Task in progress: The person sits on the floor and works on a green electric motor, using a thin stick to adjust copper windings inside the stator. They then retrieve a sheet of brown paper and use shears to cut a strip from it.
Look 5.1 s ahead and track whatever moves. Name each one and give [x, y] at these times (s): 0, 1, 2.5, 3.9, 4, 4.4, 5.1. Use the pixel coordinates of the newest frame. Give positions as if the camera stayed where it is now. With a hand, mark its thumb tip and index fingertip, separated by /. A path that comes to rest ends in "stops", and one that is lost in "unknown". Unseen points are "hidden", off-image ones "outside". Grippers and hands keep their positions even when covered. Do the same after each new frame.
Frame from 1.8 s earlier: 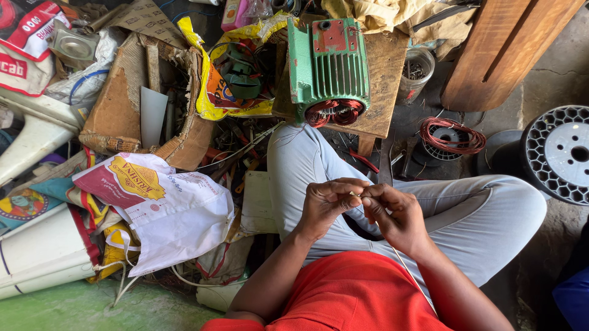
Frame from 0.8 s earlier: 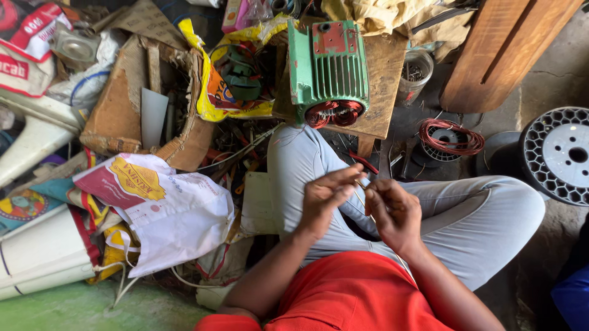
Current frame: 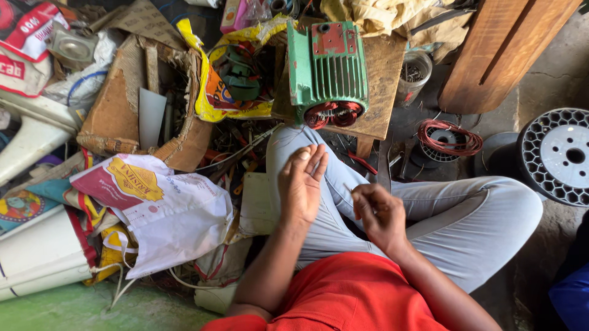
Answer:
long thin bamboo stick: hidden [393, 253] [388, 247] [389, 249] [385, 243] [390, 258] [390, 258]
short flat bamboo stick: [350, 190] [343, 183] [355, 188] [347, 177] [346, 170] [338, 138] [356, 126]
left hand: [307, 157]/[312, 153] [336, 180]/[337, 174] [348, 192]/[345, 175] [332, 170]/[335, 160] [316, 155]/[317, 144] [301, 96]/[309, 71] [325, 102]/[324, 104]
right hand: [356, 195]/[356, 197] [358, 193]/[360, 194] [353, 196]/[359, 188] [350, 185]/[351, 178] [352, 178]/[353, 173] [344, 139]/[348, 138] [355, 126]/[359, 128]

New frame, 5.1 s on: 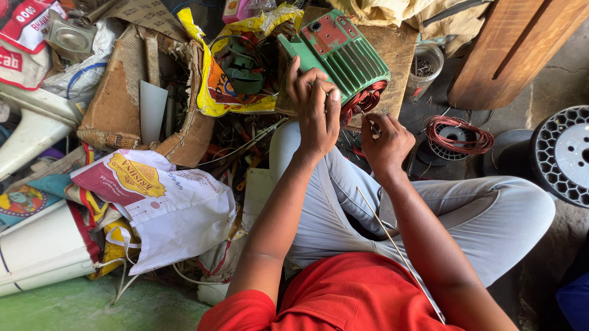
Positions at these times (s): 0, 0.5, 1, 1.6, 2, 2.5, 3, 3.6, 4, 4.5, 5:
right hand: [364, 117]/[369, 118] [365, 114]/[368, 116] [362, 114]/[366, 115] [364, 115]/[368, 114] [363, 116]/[368, 114] [362, 111]/[368, 111] [361, 111]/[364, 111] [361, 114]/[362, 110] [359, 116]/[362, 110] [359, 111]/[358, 106] [359, 115]/[357, 106]

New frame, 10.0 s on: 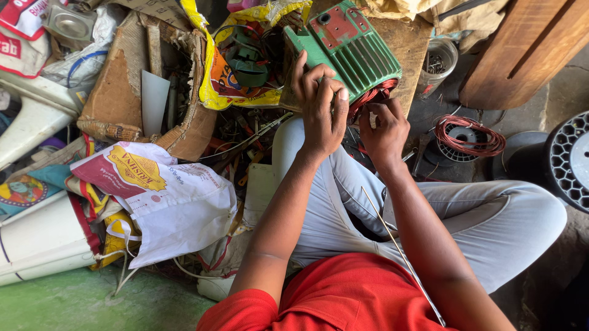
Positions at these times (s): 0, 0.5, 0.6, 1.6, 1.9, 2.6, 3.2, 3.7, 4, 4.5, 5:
green electric motor: [348, 55] [349, 55] [348, 55] [346, 56] [348, 56] [349, 59] [371, 63] [361, 61] [354, 57] [353, 56] [359, 61]
left hand: [344, 89]/[341, 90] [343, 89]/[342, 90] [343, 90]/[342, 91] [343, 90]/[341, 91] [343, 90]/[341, 91] [343, 91]/[342, 92] [337, 85]/[331, 93] [330, 85]/[325, 93] [341, 84]/[336, 89] [338, 84]/[337, 89] [371, 91]/[355, 91]
right hand: [364, 110]/[367, 106] [364, 109]/[367, 108] [363, 108]/[367, 108] [363, 109]/[368, 109] [364, 107]/[367, 108] [367, 112]/[370, 108] [407, 167]/[412, 164] [390, 130]/[392, 129] [373, 124]/[379, 118] [391, 137]/[399, 133] [412, 122]/[414, 117]

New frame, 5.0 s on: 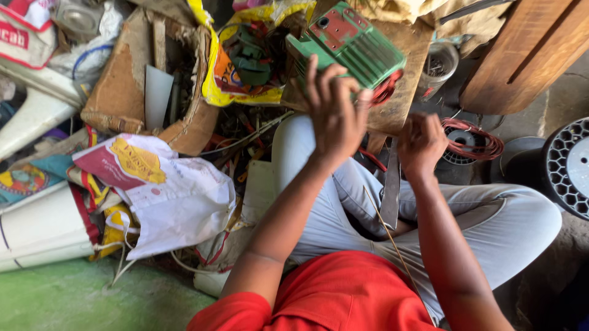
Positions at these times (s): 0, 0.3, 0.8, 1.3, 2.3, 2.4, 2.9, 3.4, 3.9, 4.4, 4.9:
green electric motor: [352, 53] [344, 70] [357, 58] [346, 58] [365, 65] stops
short flat bamboo stick: hidden hidden hidden hidden [360, 148] [358, 146] [352, 156] [352, 149] [271, 142] [212, 185] [208, 174]
white printed Krishna bag: [163, 190] [163, 190] [163, 190] [163, 190] [163, 190] [163, 190] [163, 190] [163, 190] [163, 190] [163, 190] [25, 255]
left hand: [366, 87]/[351, 87] [438, 114]/[417, 77] [330, 100]/[288, 78] [329, 102]/[289, 82] [361, 173]/[362, 160] [360, 176]/[361, 163] [360, 176]/[361, 163] [355, 161]/[358, 148] [279, 144]/[290, 140] [186, 169]/[214, 165] [10, 289]/outside
right hand: [408, 121]/[409, 116] [398, 83]/[393, 76] [407, 50]/[407, 47] [397, 65]/[396, 59] [367, 176]/[369, 177] [365, 176]/[367, 177] [368, 176]/[373, 172] [374, 158]/[375, 154] [297, 159]/[301, 149] [241, 190]/[234, 187] [238, 184]/[232, 182]

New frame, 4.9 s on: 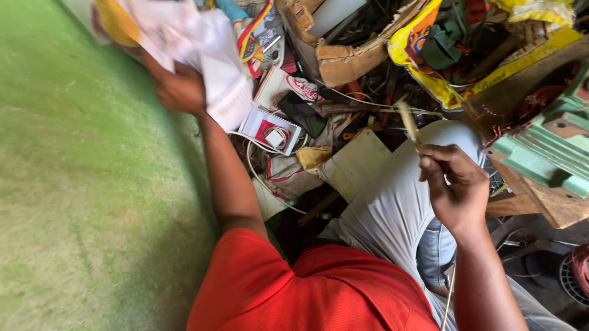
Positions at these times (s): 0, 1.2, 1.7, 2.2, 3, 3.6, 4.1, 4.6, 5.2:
short flat bamboo stick: [410, 125] [502, 160] [498, 218] [496, 236] [479, 249] [478, 241] [486, 260] [479, 243] [485, 246]
white printed Krishna bag: [189, 46] [326, 94] [326, 94] [326, 94] [326, 94] [326, 94] [296, 77] [286, 67] [286, 67]
dirty cloth bag with red trim: [296, 169] [296, 169] [296, 169] [296, 169] [296, 169] [296, 169] [296, 169] [296, 169] [331, 123]
left hand: [172, 62]/[142, 50] [500, 178]/[513, 151] [504, 239]/[517, 214] [502, 229]/[512, 192] [475, 252]/[474, 232] [471, 252]/[467, 235] [316, 133]/[312, 86] [359, 158]/[362, 123] [312, 116]/[318, 104]
right hand: [424, 158]/[422, 151] [482, 207]/[498, 196] [508, 255]/[521, 256] [505, 269]/[514, 271] [496, 257]/[507, 255] [499, 256]/[503, 249] [506, 265]/[504, 259] [497, 256]/[497, 249] [505, 261]/[505, 255]

